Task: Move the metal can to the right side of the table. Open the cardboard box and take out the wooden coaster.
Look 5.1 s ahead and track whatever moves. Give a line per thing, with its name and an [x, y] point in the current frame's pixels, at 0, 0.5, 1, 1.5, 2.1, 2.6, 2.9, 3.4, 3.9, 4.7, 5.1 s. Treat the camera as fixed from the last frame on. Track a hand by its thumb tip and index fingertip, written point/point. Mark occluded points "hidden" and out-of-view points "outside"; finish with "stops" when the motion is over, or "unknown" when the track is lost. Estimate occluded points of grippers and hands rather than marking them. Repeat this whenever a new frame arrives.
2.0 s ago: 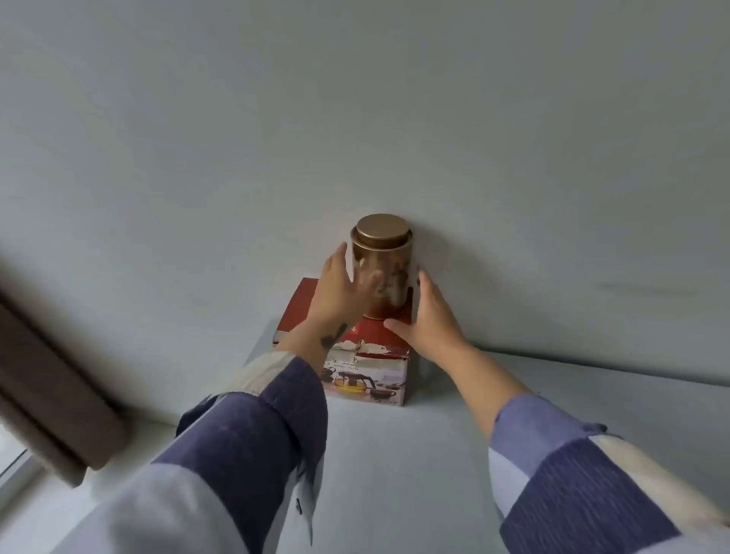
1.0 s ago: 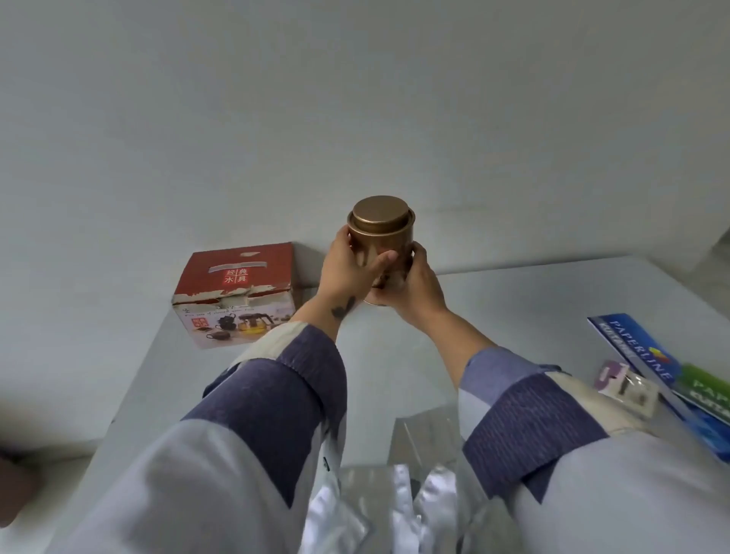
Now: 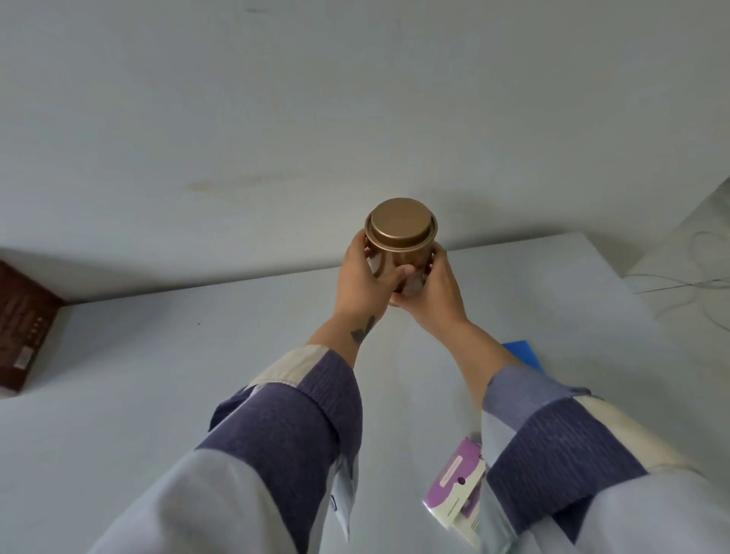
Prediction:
red cardboard box: [23, 326] [23, 326] [23, 326] [23, 326] outside [24, 314] [14, 324] outside outside outside outside
left hand: [410, 269]/[380, 228] [399, 264]/[372, 231] [290, 291]/[292, 257] outside outside outside outside outside outside outside outside
right hand: [383, 295]/[417, 247] [378, 280]/[418, 235] [346, 325]/[381, 274] outside/[32, 362] outside outside outside outside outside outside outside

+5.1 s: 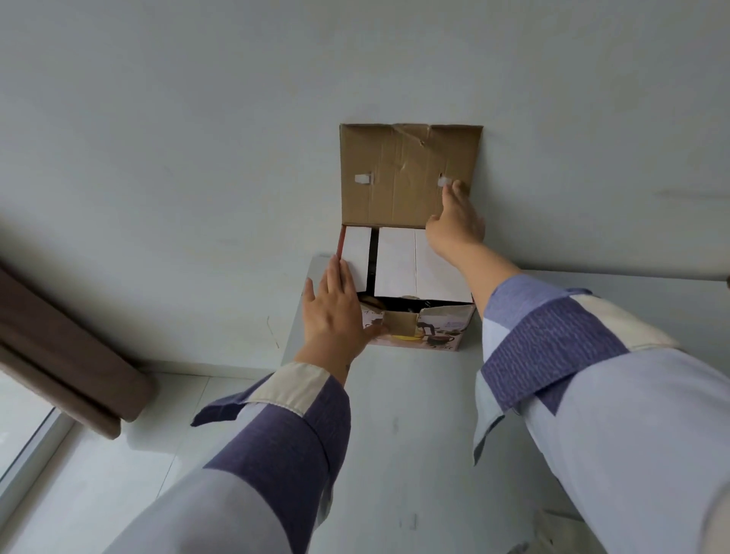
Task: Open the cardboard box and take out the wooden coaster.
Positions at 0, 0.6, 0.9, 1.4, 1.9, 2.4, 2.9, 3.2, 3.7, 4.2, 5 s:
round wooden coaster stack: hidden hidden [435, 255] [435, 255] [435, 255] [435, 255] [434, 252] [432, 251] [475, 239] [673, 307] [673, 283]
left hand: [387, 317]/[341, 253] [386, 320]/[341, 255] [388, 322]/[341, 255] [390, 319]/[342, 255] [345, 267]/[330, 243] [381, 281]/[337, 270] [391, 299]/[335, 272] [391, 297]/[337, 273] [393, 274]/[335, 249] [614, 344]/[591, 306] [630, 368]/[603, 338]
right hand: [437, 217]/[448, 183] [392, 298]/[406, 257] [459, 249]/[454, 214] [493, 318]/[499, 314] [480, 284]/[469, 299] [477, 285]/[473, 279] [417, 257]/[438, 236] [410, 266]/[430, 241] [450, 256]/[471, 223] [646, 320]/[661, 288] [650, 294]/[671, 275]

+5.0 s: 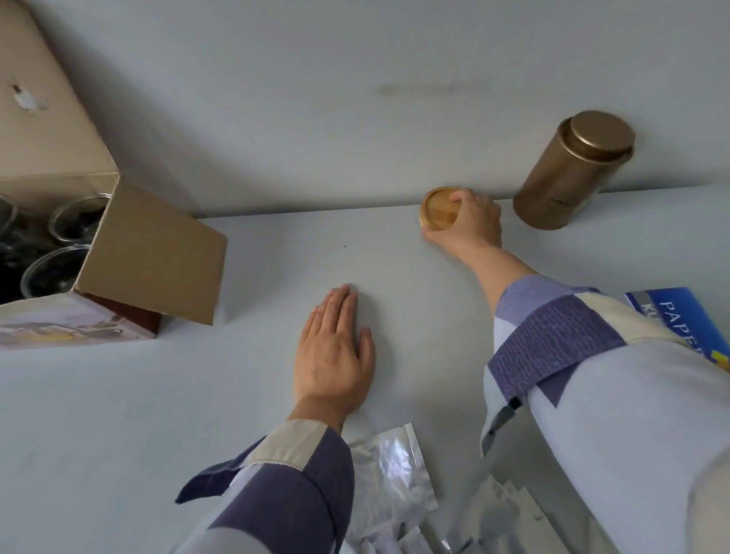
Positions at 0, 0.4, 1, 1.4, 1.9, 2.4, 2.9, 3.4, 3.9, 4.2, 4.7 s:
red cardboard box: [74, 251] [74, 251] [74, 251] [74, 251] [82, 252] [75, 253] [34, 265] [11, 256] stops
round wooden coaster stack: outside outside outside outside outside outside outside outside [118, 245] [301, 251] [356, 212]
left hand: [364, 328]/[350, 293] [365, 330]/[349, 294] [262, 306]/[283, 289] outside outside outside outside outside [148, 284]/[102, 189] [265, 297]/[233, 236] [283, 321]/[277, 282]
right hand: [424, 226]/[452, 199] [422, 229]/[449, 197] [349, 268]/[351, 237] [51, 263]/[37, 254] outside outside outside outside [58, 243]/[105, 262] [260, 261]/[311, 231] [334, 232]/[363, 203]

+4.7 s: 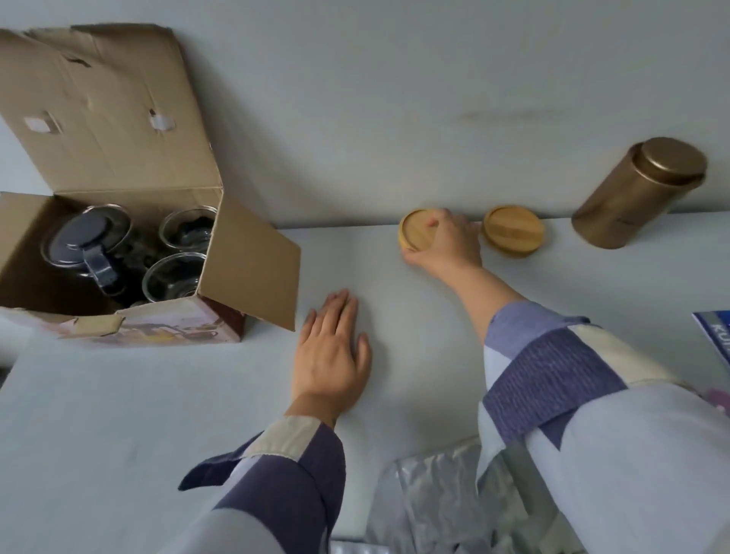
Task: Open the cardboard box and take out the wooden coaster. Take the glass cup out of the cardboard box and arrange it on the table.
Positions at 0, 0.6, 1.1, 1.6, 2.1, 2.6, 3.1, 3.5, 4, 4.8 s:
glass cup with black handle: [175, 279] [175, 279] [175, 279] [175, 279] [166, 278] [160, 263] [263, 244] [420, 322] [452, 333] [454, 337]
left hand: [363, 333]/[352, 297] [362, 333]/[351, 295] [333, 316]/[348, 284] [119, 274]/[73, 231] [128, 303]/[66, 244] [132, 299]/[71, 243] [135, 272]/[103, 226] [348, 344]/[336, 298] [372, 384]/[351, 336] [170, 271]/[183, 242]
right hand: [404, 250]/[430, 224] [397, 249]/[425, 221] [382, 270]/[408, 238] [174, 267]/[180, 236] [132, 310]/[202, 262] [137, 287]/[197, 238] [218, 247]/[299, 212] [392, 325]/[450, 292] [428, 342]/[473, 314] [249, 273]/[265, 235]

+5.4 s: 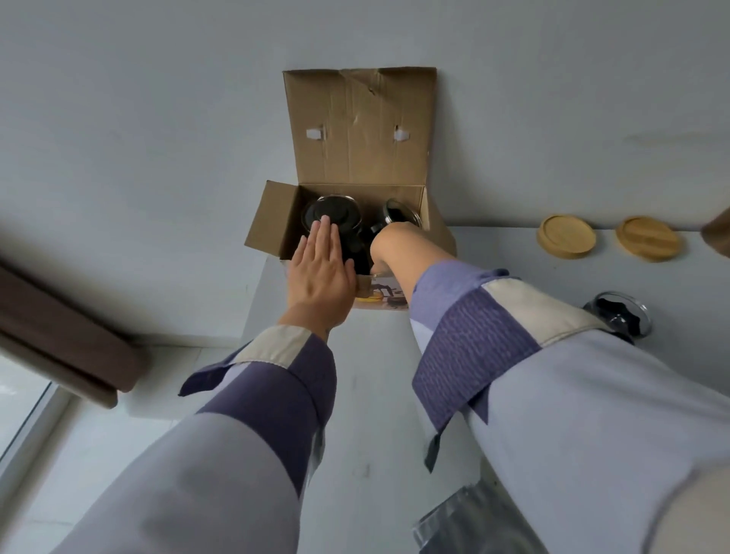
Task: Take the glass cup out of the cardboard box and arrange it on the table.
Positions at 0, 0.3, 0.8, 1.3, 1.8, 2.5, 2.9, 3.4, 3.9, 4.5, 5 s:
glass cup with black handle: hidden hidden [385, 242] [425, 214] [494, 266] [645, 383] [643, 395] [637, 388] stops
left hand: [348, 254]/[329, 220] [346, 254]/[328, 220] [346, 257]/[329, 221] [347, 257]/[331, 223] [347, 255]/[329, 223] [517, 387]/[489, 344] [513, 385]/[485, 344] [515, 390]/[485, 348] [498, 374]/[493, 337] [350, 246]/[338, 205] [333, 247]/[316, 208]
right hand: [375, 268]/[388, 256] [383, 267]/[393, 256] [371, 261]/[401, 234] [399, 218]/[443, 192] [470, 268]/[506, 243] [611, 387]/[661, 367] [610, 396]/[664, 374] [603, 391]/[657, 373] [620, 351]/[676, 328] [431, 241]/[430, 221] unknown

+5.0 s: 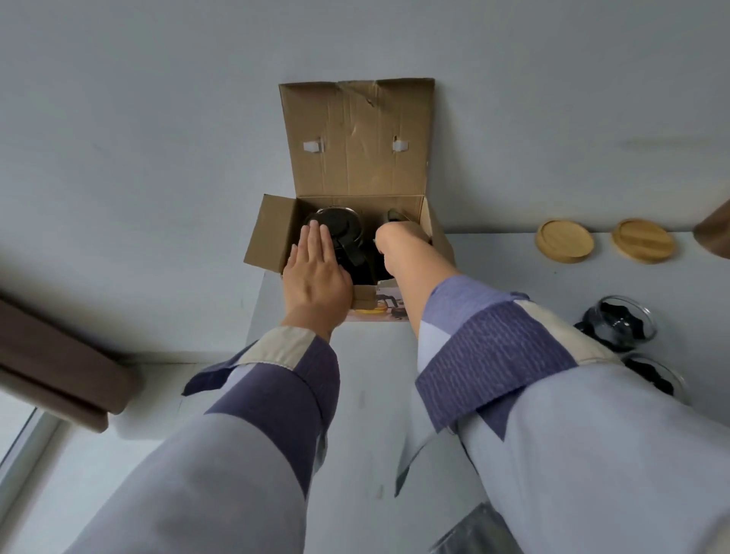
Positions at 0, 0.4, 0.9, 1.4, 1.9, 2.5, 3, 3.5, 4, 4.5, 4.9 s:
glass cup with black handle: [396, 235] [393, 232] [389, 229] [417, 211] [608, 253] [715, 320] [697, 318] stops
left hand: [337, 259]/[318, 220] [335, 259]/[316, 220] [332, 260]/[313, 221] [333, 261]/[313, 223] [489, 279]/[479, 232] [547, 362]/[528, 325] [540, 359]/[523, 324] [539, 358]/[522, 321] [450, 291]/[453, 250] [323, 256]/[301, 221] [321, 258]/[300, 223]

